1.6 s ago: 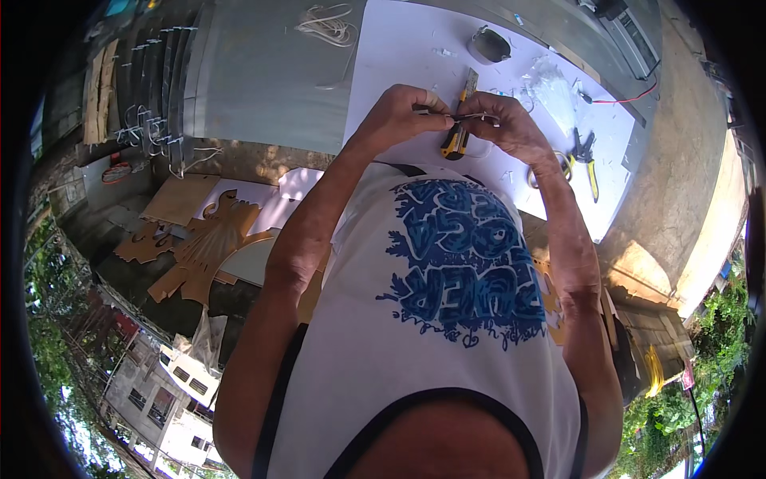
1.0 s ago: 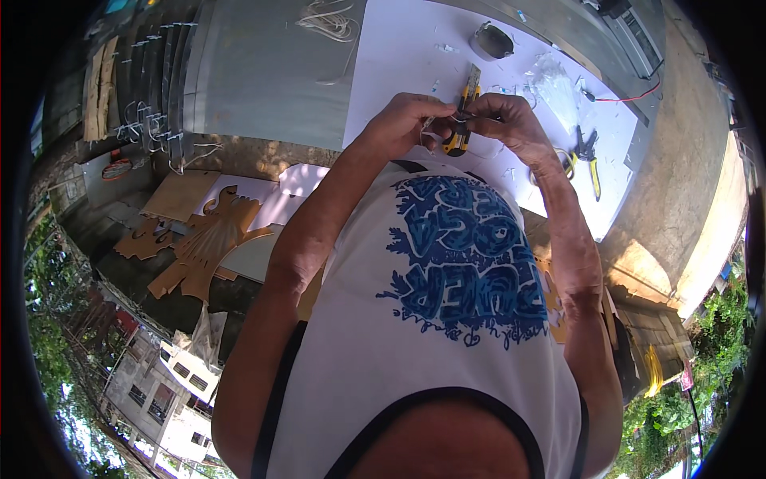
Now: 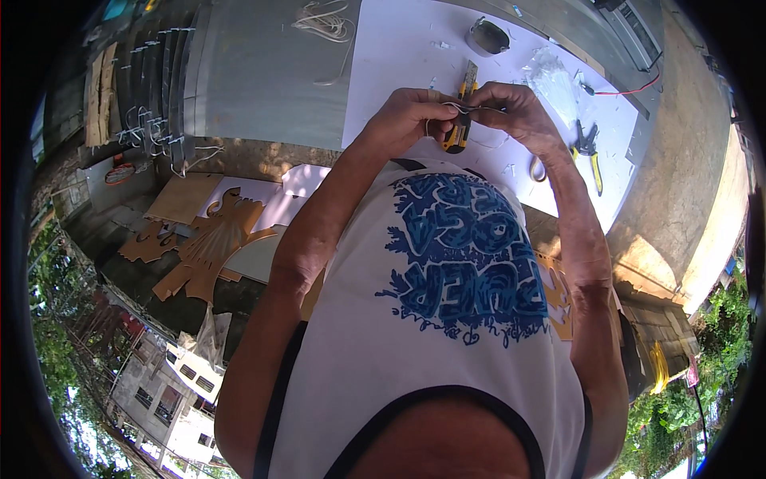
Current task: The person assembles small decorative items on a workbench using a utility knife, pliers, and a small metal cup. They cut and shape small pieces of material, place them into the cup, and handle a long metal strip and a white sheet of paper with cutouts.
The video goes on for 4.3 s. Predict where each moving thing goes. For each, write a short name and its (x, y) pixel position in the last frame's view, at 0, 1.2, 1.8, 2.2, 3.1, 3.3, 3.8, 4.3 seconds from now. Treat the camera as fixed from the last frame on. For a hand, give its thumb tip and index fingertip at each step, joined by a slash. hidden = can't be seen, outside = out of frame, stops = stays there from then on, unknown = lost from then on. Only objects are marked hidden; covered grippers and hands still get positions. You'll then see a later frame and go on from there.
right hand: (473, 117)/(468, 109) (474, 110)/(470, 103) (477, 115)/(469, 98) (475, 109)/(467, 97) (474, 122)/(466, 115) (475, 121)/(468, 114) (482, 124)/(463, 117) (489, 114)/(474, 91)

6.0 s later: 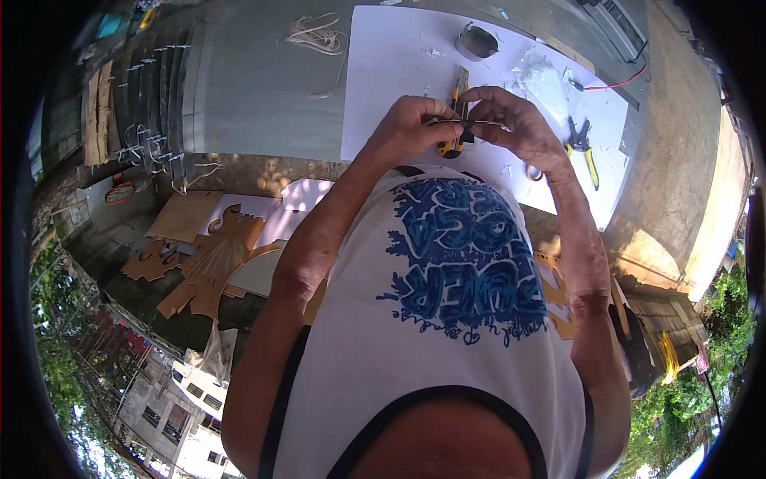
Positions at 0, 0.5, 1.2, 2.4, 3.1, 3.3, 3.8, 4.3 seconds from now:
left hand: (460, 129)/(457, 127) (455, 123)/(454, 127) (470, 124)/(470, 108) (455, 120)/(451, 112) (452, 124)/(453, 116) stops
right hand: (475, 128)/(465, 100) (479, 133)/(471, 111) (481, 121)/(481, 114) (474, 125)/(472, 111) (473, 125)/(471, 118) (476, 125)/(475, 118) (476, 129)/(473, 111) (478, 131)/(477, 112)

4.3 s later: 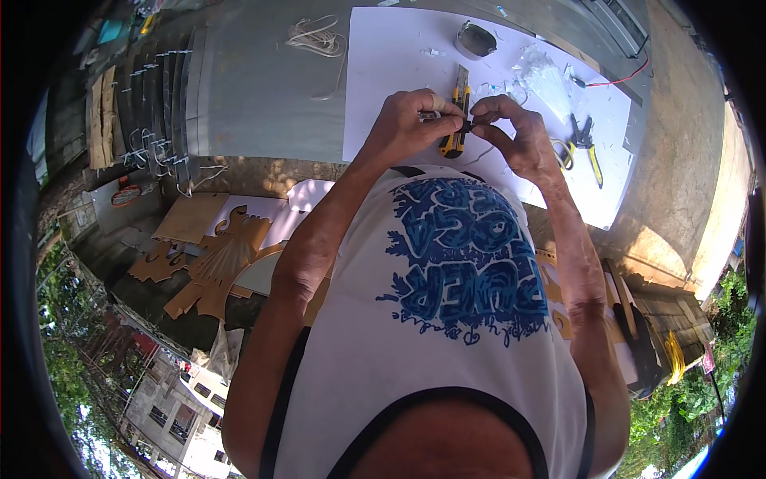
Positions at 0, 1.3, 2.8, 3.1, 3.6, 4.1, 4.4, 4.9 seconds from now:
left hand: (459, 122)/(458, 117) (451, 132)/(454, 129) (454, 130)/(454, 128) (453, 128)/(454, 127) (451, 130)/(447, 118) (452, 131)/(454, 121) (455, 133)/(454, 122) (450, 129)/(452, 133)
right hand: (478, 130)/(476, 111) (469, 140)/(464, 122) (470, 133)/(476, 124) (470, 136)/(465, 123) (475, 132)/(467, 119) (472, 133)/(471, 124) (476, 134)/(472, 120) (471, 140)/(466, 124)

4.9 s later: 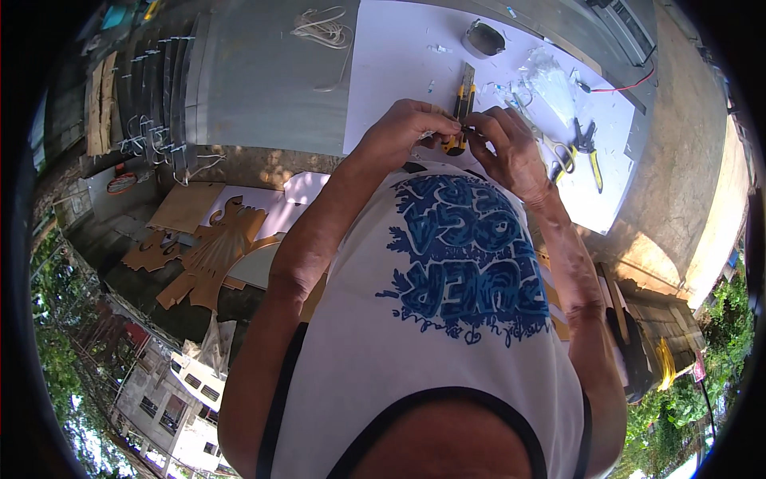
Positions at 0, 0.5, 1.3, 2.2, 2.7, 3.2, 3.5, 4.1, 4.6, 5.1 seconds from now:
thin white wire with small LED: (463, 127) (463, 127) (469, 128) (469, 132) (471, 125) (478, 119) (490, 111) (529, 88) (529, 88) (479, 73)
left hand: (454, 126)/(456, 130) (455, 128)/(456, 127) (464, 135)/(463, 122) (462, 134)/(464, 125) (463, 132)/(463, 118) (472, 120)/(474, 112) (481, 113)/(484, 106) (433, 100)/(434, 97) (464, 128)/(463, 130) (444, 81)/(446, 84)
right hand: (474, 138)/(471, 122) (476, 140)/(473, 126) (479, 131)/(479, 127) (479, 136)/(477, 129) (479, 131)/(477, 126) (486, 123)/(483, 124) (495, 113)/(491, 118) (547, 149)/(550, 142) (523, 163)/(521, 149) (492, 86)/(491, 77)

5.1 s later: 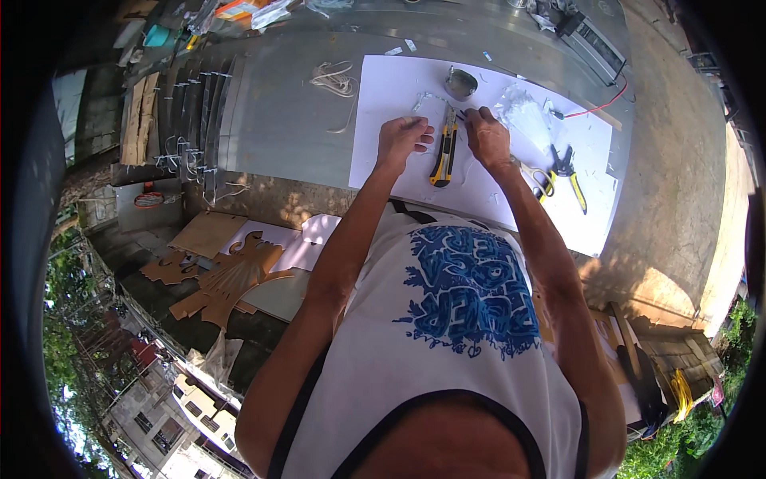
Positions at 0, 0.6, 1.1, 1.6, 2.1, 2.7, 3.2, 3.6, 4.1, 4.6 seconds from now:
thin white wire with small LED: (457, 114) (427, 136) (407, 137) (428, 144) (475, 138) (482, 143) (489, 162) (493, 150) (509, 152) (536, 145)
red power lead with black connector: (558, 115) (558, 115) (558, 115) (558, 115) (558, 115) (558, 115) (558, 115) (558, 115) (560, 128) (572, 133)
left hand: (426, 123)/(427, 125) (417, 127)/(416, 118) (401, 136)/(395, 127) (409, 155)/(407, 138) (472, 134)/(473, 132) (480, 142)/(476, 143) (484, 167)/(482, 163) (491, 146)/(488, 142) (507, 152)/(505, 149) (536, 139)/(533, 138)
right hand: (470, 125)/(469, 116) (457, 171)/(449, 162) (442, 202)/(429, 190) (450, 158)/(449, 153) (478, 144)/(476, 142) (520, 150)/(518, 141) (498, 171)/(497, 164) (561, 128)/(562, 136) (562, 127)/(557, 125) (575, 134)/(568, 128)

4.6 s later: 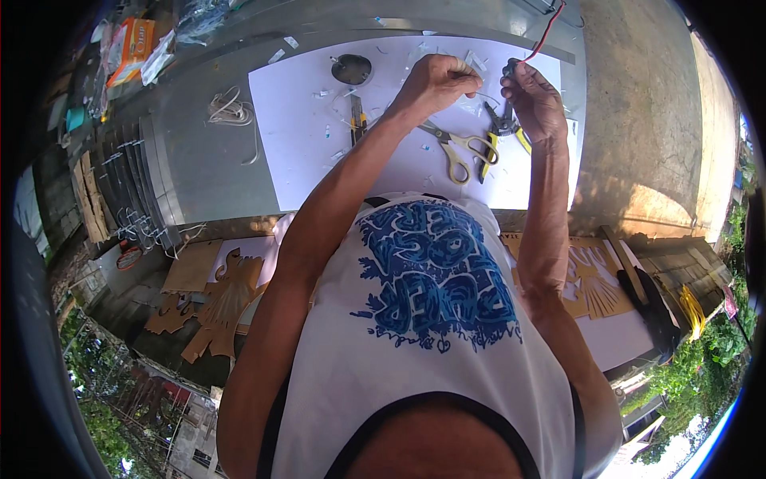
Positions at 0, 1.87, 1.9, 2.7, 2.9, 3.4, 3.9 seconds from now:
thin white wire with small LED: (481, 91) (475, 78) (474, 78) (480, 77) (479, 75) (485, 75) (440, 86)
red power lead with black connector: (512, 68) (489, 60) (489, 60) (483, 60) (480, 58) (482, 58) (467, 57)
left hand: (479, 84)/(476, 85) (476, 75)/(475, 76) (476, 75)/(475, 76) (481, 74)/(480, 75) (482, 73)/(481, 74) (486, 72)/(483, 74) (436, 79)/(435, 76)
right hand: (523, 69)/(513, 64) (494, 81)/(495, 56) (494, 80)/(495, 56) (493, 69)/(495, 55) (493, 69)/(496, 55) (498, 68)/(497, 54) (463, 105)/(463, 93)

